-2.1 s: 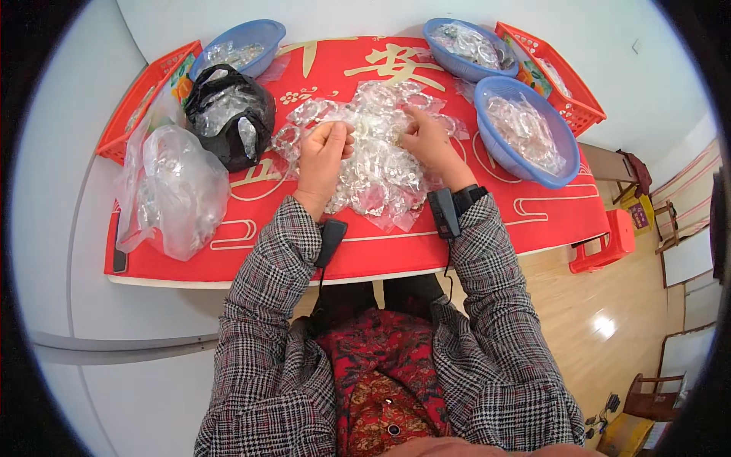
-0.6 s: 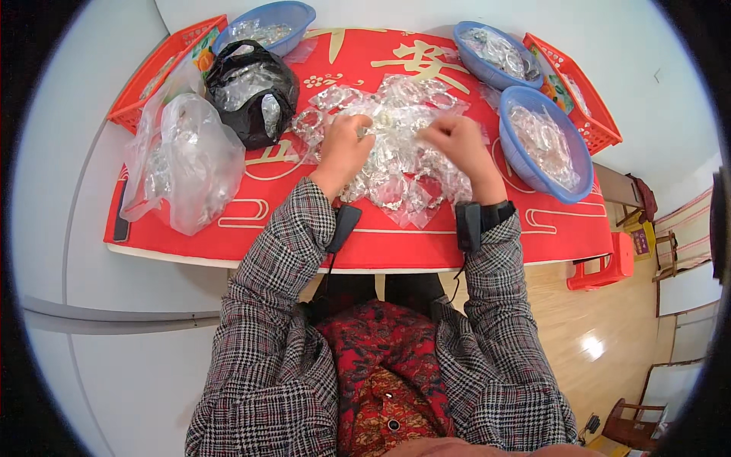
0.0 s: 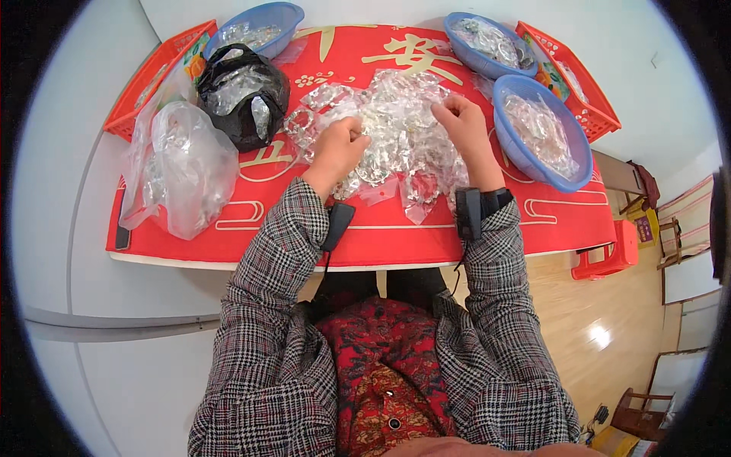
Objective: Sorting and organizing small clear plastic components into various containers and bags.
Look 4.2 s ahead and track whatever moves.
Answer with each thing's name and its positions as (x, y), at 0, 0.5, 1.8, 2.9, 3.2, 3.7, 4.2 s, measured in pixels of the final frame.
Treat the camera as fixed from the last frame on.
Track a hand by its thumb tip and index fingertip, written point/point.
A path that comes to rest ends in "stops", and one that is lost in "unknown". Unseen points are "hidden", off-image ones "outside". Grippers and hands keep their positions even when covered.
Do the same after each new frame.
clear packet with silver bracelet: (418, 119) (389, 126) hidden hidden hidden hidden hidden
left hand: (367, 141)/(358, 129) (374, 127)/(372, 121) (394, 171)/(393, 134) (377, 114)/(380, 111) (371, 113)/(373, 104) (367, 109)/(363, 96) (367, 114)/(368, 107)
right hand: (431, 113)/(437, 115) (406, 126)/(407, 111) (434, 97)/(436, 101) (417, 109)/(413, 122) (420, 107)/(414, 117) (407, 118)/(406, 125) (409, 115)/(406, 121)

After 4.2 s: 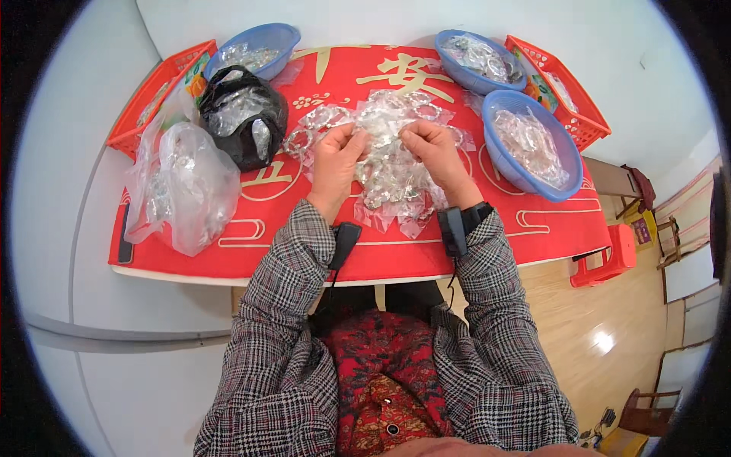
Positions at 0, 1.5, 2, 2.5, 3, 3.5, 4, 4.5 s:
clear packet with silver bracelet: (385, 141) (349, 141) (342, 137) hidden hidden hidden hidden hidden
clear packet with silver bracelet: hidden (411, 142) (402, 129) (391, 141) (393, 142) (397, 142) (386, 137) (368, 125)
left hand: (362, 135)/(363, 128) (337, 146)/(339, 134) (348, 134)/(343, 124) (371, 142)/(372, 139) (375, 142)/(378, 147) (378, 139)/(380, 142) (365, 131)/(369, 138) (364, 121)/(368, 126)
right hand: (402, 135)/(400, 141) (424, 135)/(428, 136) (421, 122)/(423, 125) (414, 127)/(408, 133) (417, 124)/(410, 132) (420, 121)/(415, 130) (426, 120)/(417, 129) (454, 127)/(448, 139)

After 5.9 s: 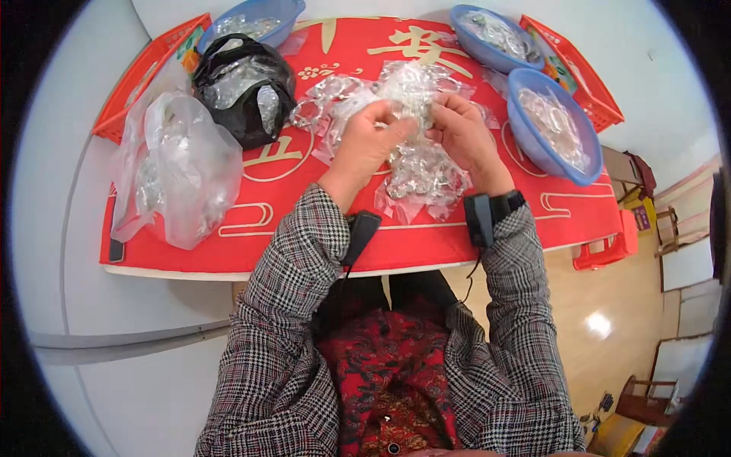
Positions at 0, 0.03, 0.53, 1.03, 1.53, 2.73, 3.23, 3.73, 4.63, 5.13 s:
clear packet with silver bracelet: (413, 111) (412, 110) (410, 112) (406, 125) (406, 120) (412, 119) (419, 121) (220, 21) hidden hidden
left hand: (402, 122)/(391, 104) (407, 126)/(397, 108) (397, 118)/(397, 114) (399, 121)/(402, 124) (407, 123)/(405, 119) (391, 113)/(393, 121) (409, 128)/(408, 123) (228, 34)/(226, 48) (399, 139)/(389, 114) (386, 152)/(384, 116)
right hand: (436, 104)/(431, 99) (430, 106)/(425, 100) (425, 111)/(420, 107) (419, 118)/(414, 116) (421, 121)/(417, 120) (436, 107)/(431, 118) (441, 102)/(439, 116) (456, 97)/(451, 109) (471, 88)/(464, 98) (450, 98)/(449, 111)

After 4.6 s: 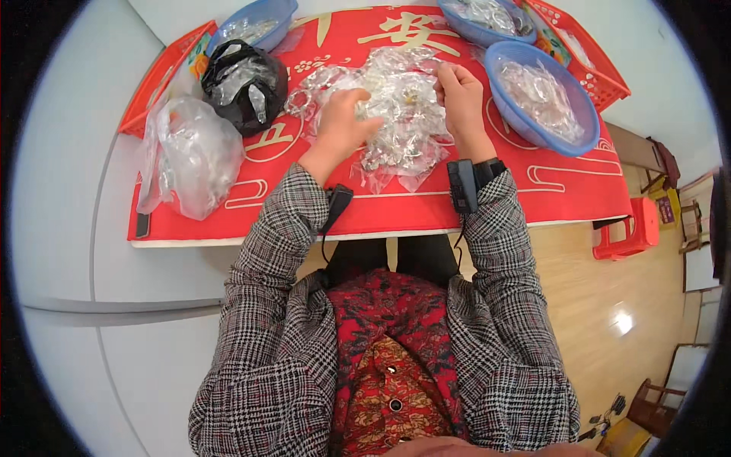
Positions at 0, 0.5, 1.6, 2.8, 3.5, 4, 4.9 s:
clear packet with silver bracelet: hidden hidden hidden (378, 87) (360, 91) (382, 99) (386, 96)
left hand: (376, 118)/(367, 97) (370, 131)/(367, 99) (335, 69)/(331, 54) (363, 85)/(367, 81) (352, 88)/(354, 79) (371, 95)/(377, 95) (367, 90)/(370, 98)
right hand: (441, 64)/(436, 75) (425, 77)/(428, 89) (417, 83)/(423, 90) (414, 77)/(408, 83) (438, 68)/(428, 68) (397, 90)/(394, 84) (407, 85)/(402, 99)

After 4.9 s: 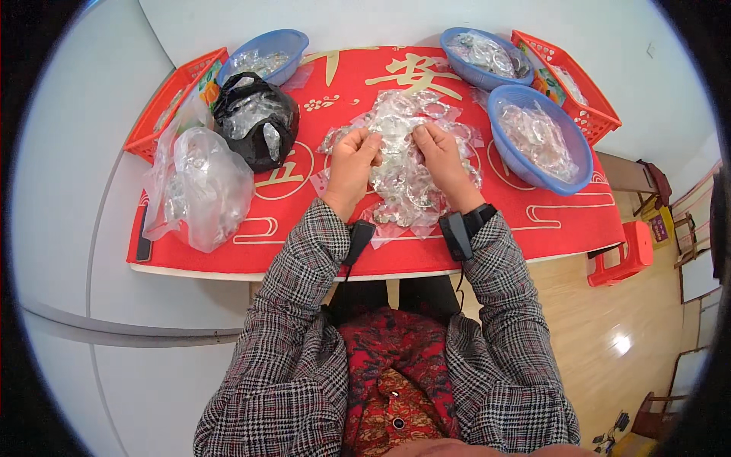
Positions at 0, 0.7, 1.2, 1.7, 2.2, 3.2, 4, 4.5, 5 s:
clear packet with silver bracelet: hidden hidden hidden hidden hidden hidden (375, 140) (389, 146) (395, 144)
left hand: (377, 135)/(380, 142) (369, 132)/(372, 136) (384, 143)/(385, 142) (388, 144)/(392, 147) (388, 141)/(394, 150) (313, 92)/(314, 94) (375, 154)/(363, 124) (376, 136)/(378, 135) (377, 139)/(381, 143)
right hand: (415, 131)/(410, 144) (415, 136)/(413, 148) (426, 121)/(422, 133) (413, 135)/(414, 151) (417, 129)/(418, 147) (433, 123)/(429, 141) (428, 120)/(424, 136) (409, 137)/(408, 147) (415, 135)/(414, 144)

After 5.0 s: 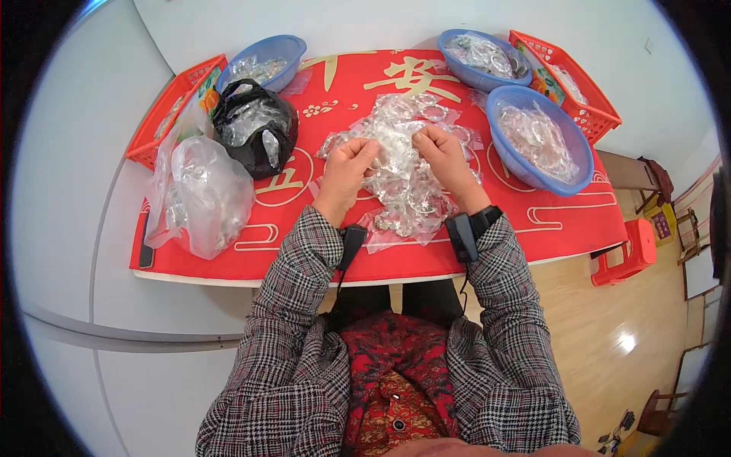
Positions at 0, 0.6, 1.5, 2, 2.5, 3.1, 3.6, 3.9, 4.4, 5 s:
clear packet with silver bracelet: (394, 149) (388, 164) (398, 146) (396, 151) (388, 149) (368, 130) hidden hidden hidden hidden
left hand: (376, 144)/(380, 148) (370, 146)/(377, 151) (368, 136)/(377, 140) (376, 145)/(379, 145) (366, 140)/(369, 141) (349, 126)/(352, 135) (295, 69)/(300, 75) (393, 381)/(492, 251) (296, 417)/(405, 442) (292, 415)/(316, 451)
right hand: (414, 139)/(414, 148) (405, 149)/(408, 158) (423, 134)/(425, 139) (415, 139)/(418, 144) (404, 152)/(408, 159) (429, 129)/(431, 140) (429, 131)/(432, 142) (431, 135)/(433, 144) (433, 140)/(434, 150) (438, 136)/(439, 144)

